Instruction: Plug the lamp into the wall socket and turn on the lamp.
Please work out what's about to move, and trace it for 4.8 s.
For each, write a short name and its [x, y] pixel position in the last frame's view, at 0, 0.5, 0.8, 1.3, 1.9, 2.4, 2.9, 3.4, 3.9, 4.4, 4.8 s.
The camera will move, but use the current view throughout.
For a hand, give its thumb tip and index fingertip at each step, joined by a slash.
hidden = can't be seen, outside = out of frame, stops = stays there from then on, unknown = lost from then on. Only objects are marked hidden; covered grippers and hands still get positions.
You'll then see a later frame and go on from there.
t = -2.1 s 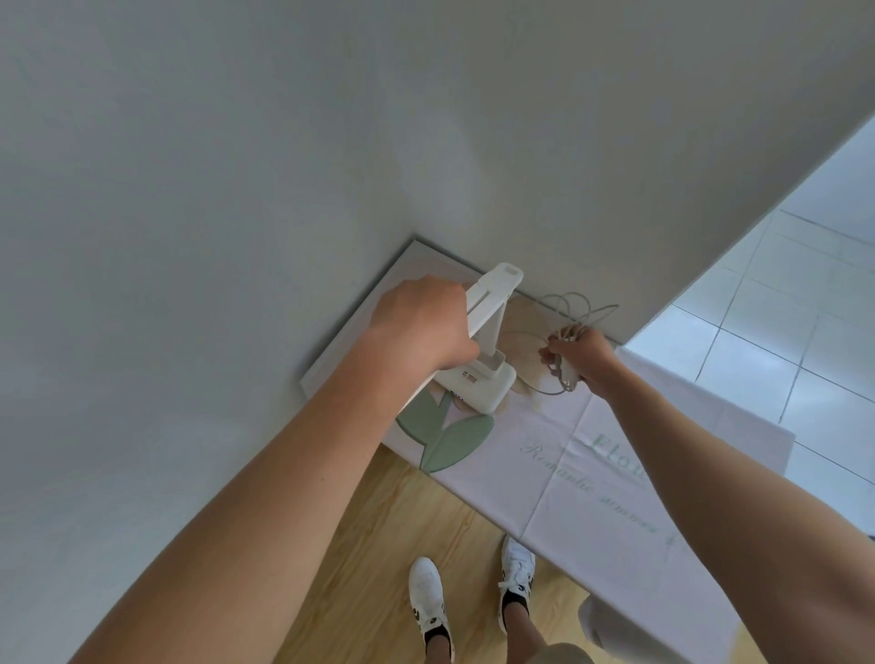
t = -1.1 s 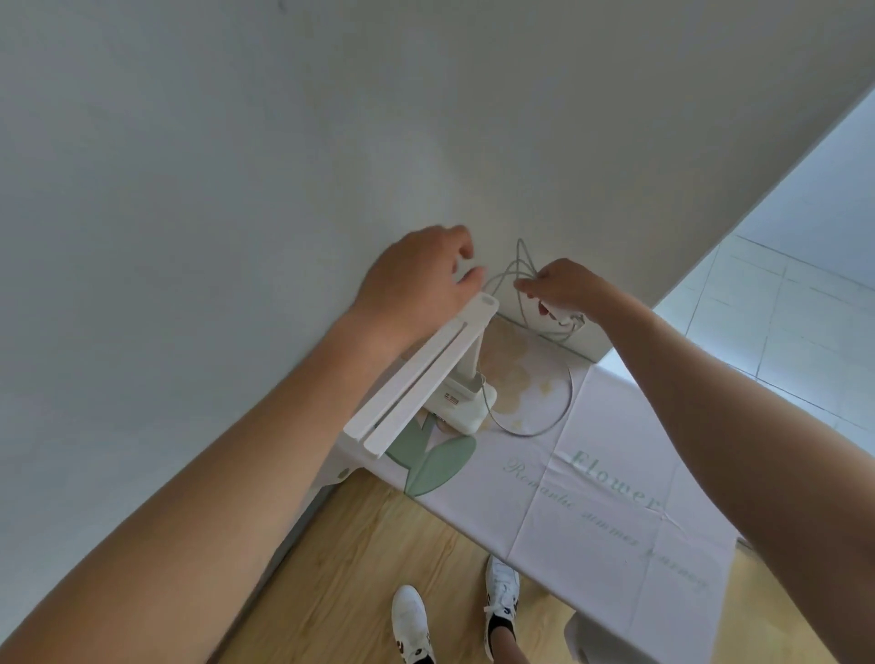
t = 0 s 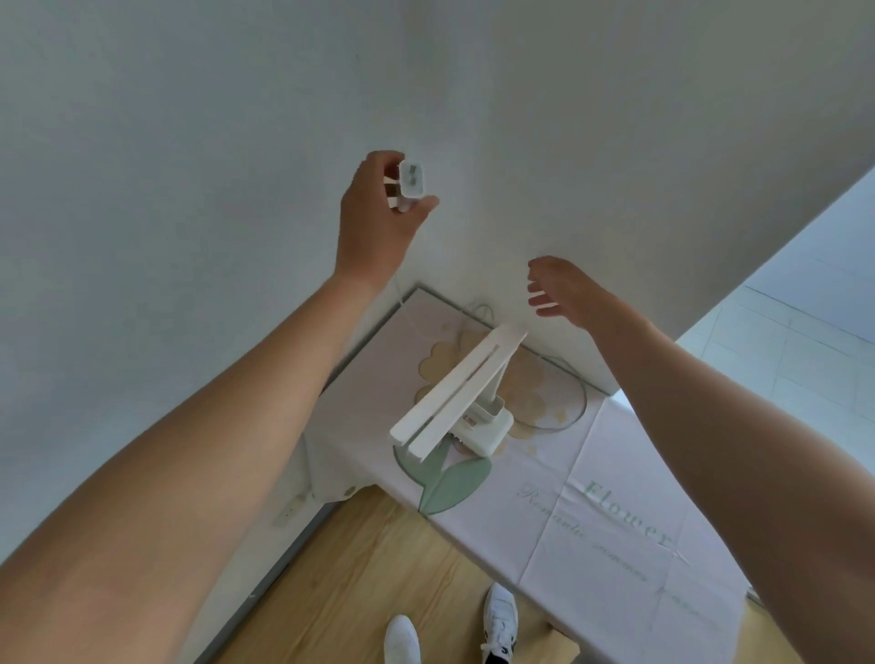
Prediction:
white folding desk lamp: [479, 392] [479, 392] [479, 392] [473, 388] [511, 425] [516, 426] [514, 417] stops
white plug adapter with cord: [412, 182] [216, 224] [145, 365] [197, 490] [166, 535] [149, 564] outside outside [249, 633] [285, 575] [291, 547]
left hand: [432, 199]/[403, 171] [272, 228]/[249, 180] [225, 351]/[199, 305] [247, 472]/[231, 439] [222, 501]/[193, 489] [172, 508]/[198, 514] outside [205, 656]/[207, 659] [269, 621]/[269, 620] [297, 572]/[299, 564] [301, 538]/[304, 533]
right hand: [528, 272]/[527, 278] [554, 328]/[542, 327] [519, 405]/[522, 382] [492, 377]/[493, 377] [541, 417]/[532, 413] [539, 419]/[534, 413] [545, 427]/[540, 417] [540, 439]/[555, 424] [427, 617]/[420, 616] [293, 580]/[299, 563] [291, 549]/[298, 542]

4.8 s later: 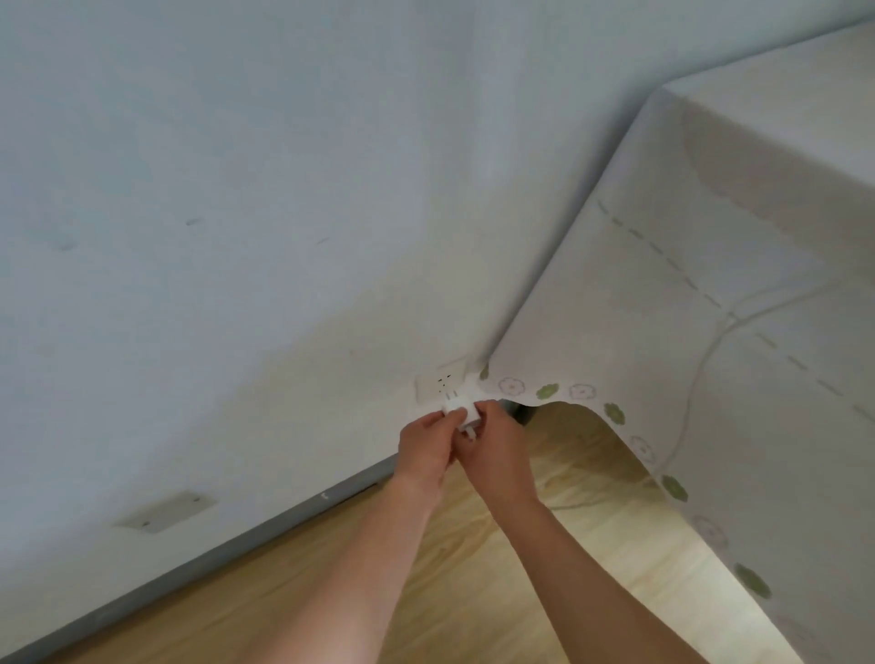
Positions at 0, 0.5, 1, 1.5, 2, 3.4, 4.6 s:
white plug adapter with cord: [462, 411] [459, 398] [456, 391] [452, 385] [454, 388] [466, 375] [466, 375]
left hand: [465, 417]/[468, 415] [466, 406]/[464, 404] [458, 398]/[459, 396] [456, 391]/[456, 389] [450, 385]/[455, 387] unknown
right hand: [448, 423]/[461, 419] [452, 410]/[462, 399] [446, 403]/[456, 394] [442, 393]/[456, 388] [434, 396]/[455, 383] unknown

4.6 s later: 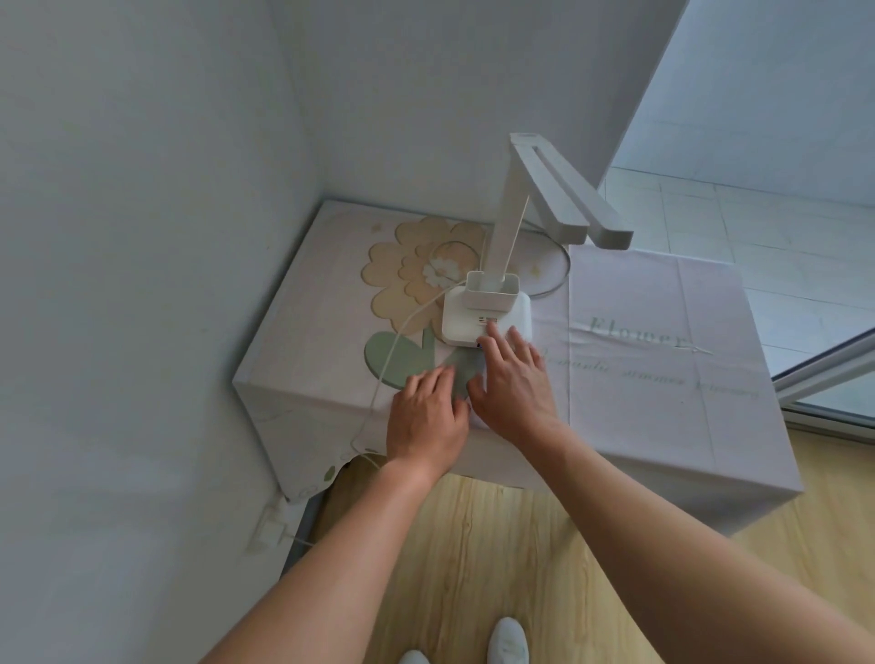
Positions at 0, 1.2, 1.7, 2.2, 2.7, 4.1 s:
right hand: [476, 381]/[484, 343] [481, 387]/[483, 342] [481, 394]/[482, 343] [483, 390]/[482, 346] [476, 385]/[480, 344] [499, 403]/[493, 343]

